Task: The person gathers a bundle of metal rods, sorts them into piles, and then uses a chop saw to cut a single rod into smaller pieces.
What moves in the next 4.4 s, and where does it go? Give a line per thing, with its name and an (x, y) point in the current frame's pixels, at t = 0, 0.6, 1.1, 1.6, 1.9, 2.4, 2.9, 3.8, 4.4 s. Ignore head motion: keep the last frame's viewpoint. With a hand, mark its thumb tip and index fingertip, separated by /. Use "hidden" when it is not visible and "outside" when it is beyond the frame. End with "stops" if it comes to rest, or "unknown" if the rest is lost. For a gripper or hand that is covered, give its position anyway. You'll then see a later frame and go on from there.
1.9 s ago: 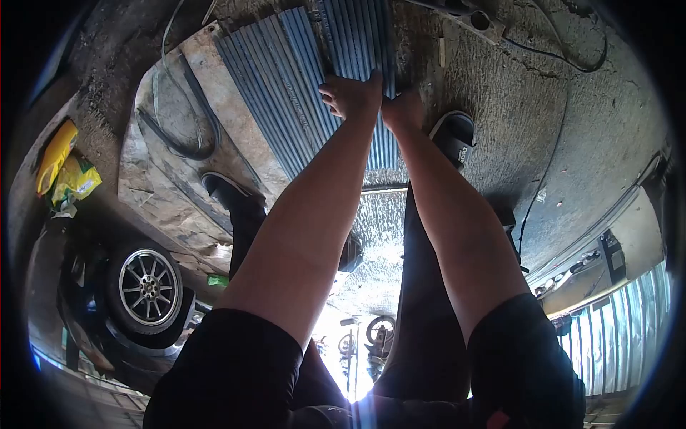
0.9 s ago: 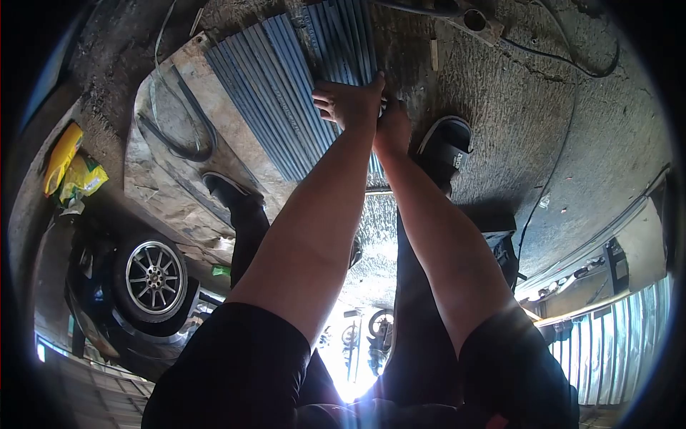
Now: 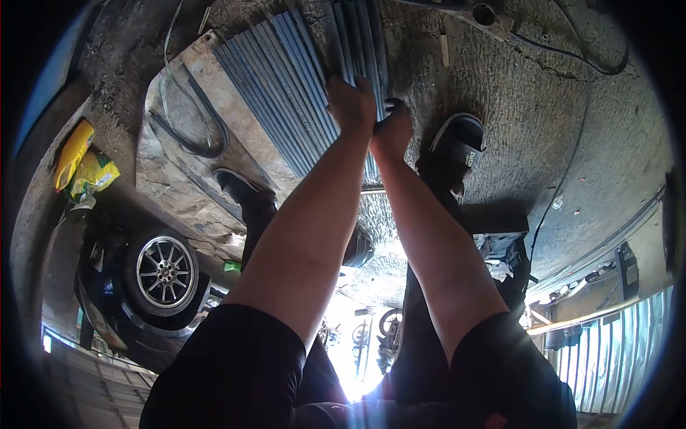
bundle of metal rods: (362, 80) (363, 80) (359, 79) (360, 80) (355, 81) (354, 82) (344, 84) stops
left hand: (360, 76)/(336, 80) (387, 78)/(335, 79) (382, 85)/(338, 79) (382, 83)/(335, 78) (377, 86)/(340, 79) (374, 81)/(337, 79) (364, 84)/(335, 84) (366, 82)/(328, 81) (357, 87)/(329, 85)
right hand: (368, 111)/(390, 102) (372, 103)/(390, 96) (360, 104)/(377, 100) (369, 110)/(378, 100) (364, 112)/(376, 104) (365, 110)/(374, 103) (364, 111)/(372, 100) (351, 110)/(366, 101) (367, 123)/(365, 107)

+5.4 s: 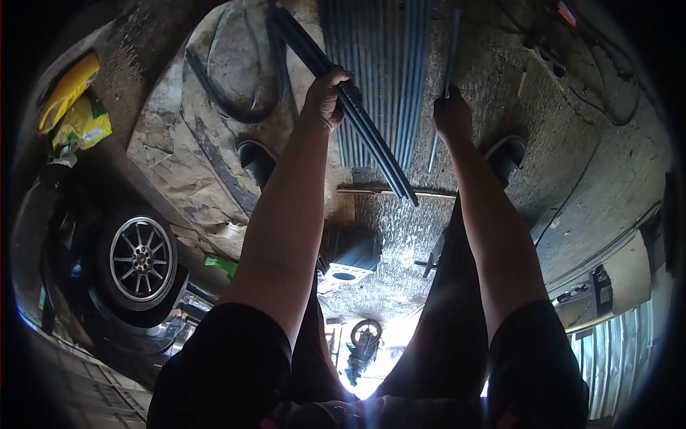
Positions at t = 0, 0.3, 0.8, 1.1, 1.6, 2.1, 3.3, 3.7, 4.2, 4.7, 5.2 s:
bundle of metal rods: (345, 99) (330, 101) (327, 111) (328, 108) (299, 121) (317, 107) (325, 100) (311, 106) (310, 121) (318, 126) (332, 127)
single metal rod: (446, 94) (374, 124) (344, 109) hidden hidden hidden hidden hidden hidden hidden hidden
pair of metal rods: hidden hidden hidden hidden hidden (401, 103) (424, 103) (382, 116) (320, 109) hidden hidden
left hand: (347, 72)/(344, 76) (342, 88)/(342, 84) (328, 97)/(334, 96) (344, 99)/(340, 93) (302, 106)/(302, 104) (318, 87)/(318, 89) (332, 81)/(326, 78) (312, 91)/(314, 84) (300, 97)/(326, 97) (316, 105)/(319, 105) (332, 111)/(331, 107)
right hand: (441, 99)/(450, 95) (364, 105)/(364, 98) (348, 116)/(349, 104) (340, 124)/(341, 111) (367, 99)/(431, 94) (369, 102)/(416, 95) (409, 100)/(423, 94) (365, 133)/(377, 118) (315, 118)/(324, 94) (368, 110)/(395, 92) (383, 102)/(415, 93)

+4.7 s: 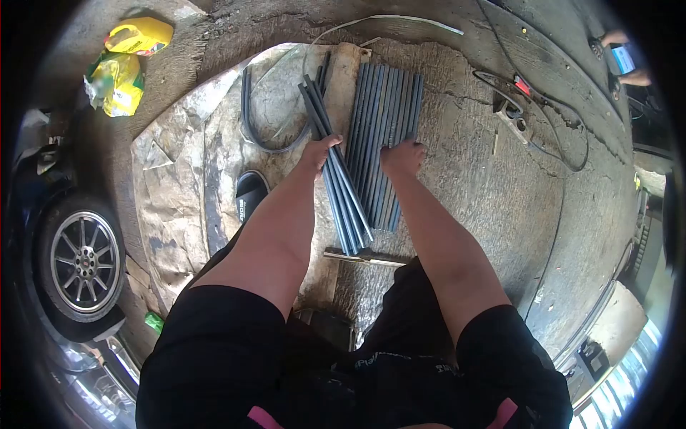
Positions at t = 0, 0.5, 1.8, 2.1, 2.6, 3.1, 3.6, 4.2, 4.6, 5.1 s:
bundle of metal rods: (333, 159) (339, 174) (339, 176) (339, 176) (339, 176) (338, 175) (338, 178) (338, 178) (338, 178) (363, 167)
small bunch of metal rods: (406, 148) (402, 152) (395, 153) (395, 154) (393, 152) (388, 152) (395, 151) (374, 150) (388, 151) (403, 147)
left hand: (339, 135)/(339, 142) (346, 154)/(342, 157) (347, 156)/(339, 160) (346, 157)/(337, 161) (344, 157)/(335, 161) (344, 158)/(338, 161) (344, 158)/(339, 162) (342, 159)/(335, 163) (344, 158)/(338, 164) (375, 155)/(370, 152)
right hand: (381, 149)/(403, 139) (390, 152)/(415, 152) (388, 142)/(404, 150) (388, 146)/(403, 149) (385, 148)/(399, 150) (372, 151)/(385, 154) (384, 150)/(398, 149) (366, 150)/(378, 146) (381, 152)/(389, 149) (387, 133)/(393, 130)

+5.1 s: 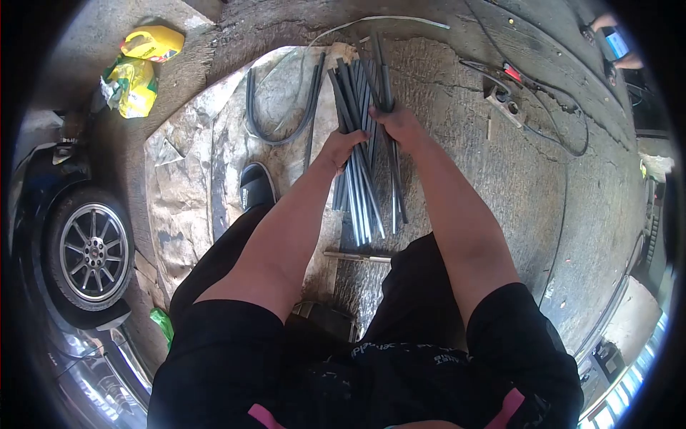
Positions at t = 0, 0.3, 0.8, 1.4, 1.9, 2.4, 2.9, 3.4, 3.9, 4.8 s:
bundle of metal rods: (355, 150) (396, 109) (412, 90) (430, 104) (438, 111) (431, 120) (445, 127) (461, 122) (461, 118) (452, 122)
small bunch of metal rods: (389, 127) (429, 103) (463, 82) (461, 106) (473, 123) hidden hidden hidden hidden hidden
left hand: (365, 137)/(362, 137) (414, 101)/(410, 94) (436, 99)/(423, 88) (447, 137)/(439, 105) (456, 149)/(448, 116) (445, 163)/(444, 129) (449, 162)/(449, 126) (458, 158)/(451, 114) (470, 151)/(431, 98) (470, 144)/(435, 96)
right hand: (372, 113)/(380, 113) (416, 96)/(422, 93) (448, 78)/(451, 73) (446, 109)/(440, 101) (439, 156)/(462, 100) (415, 167)/(440, 99) (428, 168)/(436, 109) (433, 145)/(449, 109) (439, 143)/(447, 109) (443, 177)/(457, 113)

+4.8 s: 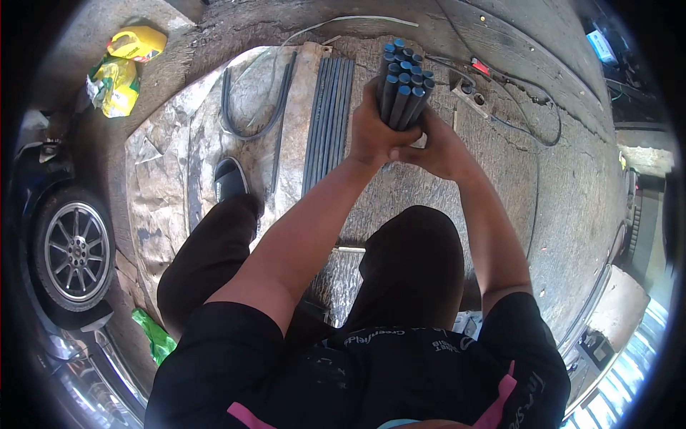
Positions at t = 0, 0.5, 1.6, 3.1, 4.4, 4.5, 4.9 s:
bundle of metal rods: (402, 105) (401, 100) (389, 99) (362, 94) stops
small bunch of metal rods: (329, 127) (329, 127) (329, 126) (331, 140) (341, 157) stops
left hand: (420, 125)/(386, 83) (417, 119)/(388, 80) (410, 119)/(386, 73) (380, 108)/(364, 69) (379, 100)/(360, 60) unknown
right hand: (394, 156)/(408, 97) (343, 186)/(339, 174) (313, 159)/(351, 140) (325, 162)/(355, 142) (342, 176)/(356, 164) stops

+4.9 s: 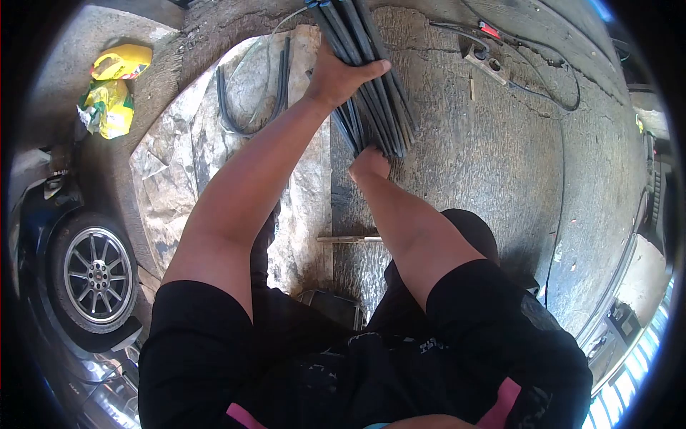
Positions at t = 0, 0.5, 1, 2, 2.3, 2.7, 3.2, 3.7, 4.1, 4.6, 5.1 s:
bundle of metal rods: (368, 69) (367, 68) (364, 70) (361, 69) (356, 71) (349, 71) (347, 67) (348, 63) (348, 64) (358, 66) (379, 71)
small bunch of metal rods: (357, 142) (356, 142) (354, 145) (355, 144) (357, 144) (359, 148) (362, 158) (390, 157) (450, 180) (528, 149) (447, 72)
left hand: (386, 70)/(359, 32) (382, 69)/(354, 31) (382, 65)/(368, 44) (378, 68)/(343, 29) (372, 68)/(336, 27) (363, 62)/(329, 33) (362, 63)/(323, 28) (365, 60)/(324, 27) (370, 68)/(341, 38) (385, 72)/(357, 43) (407, 88)/(391, 60)
right hand: (358, 167)/(374, 151) (359, 162)/(371, 148) (357, 165)/(366, 157) (359, 162)/(368, 155) (361, 156)/(366, 152) (361, 163)/(368, 157) (346, 162)/(346, 164) (403, 179)/(405, 172) (481, 214)/(478, 203) (534, 203)/(535, 191) (429, 119)/(427, 104)

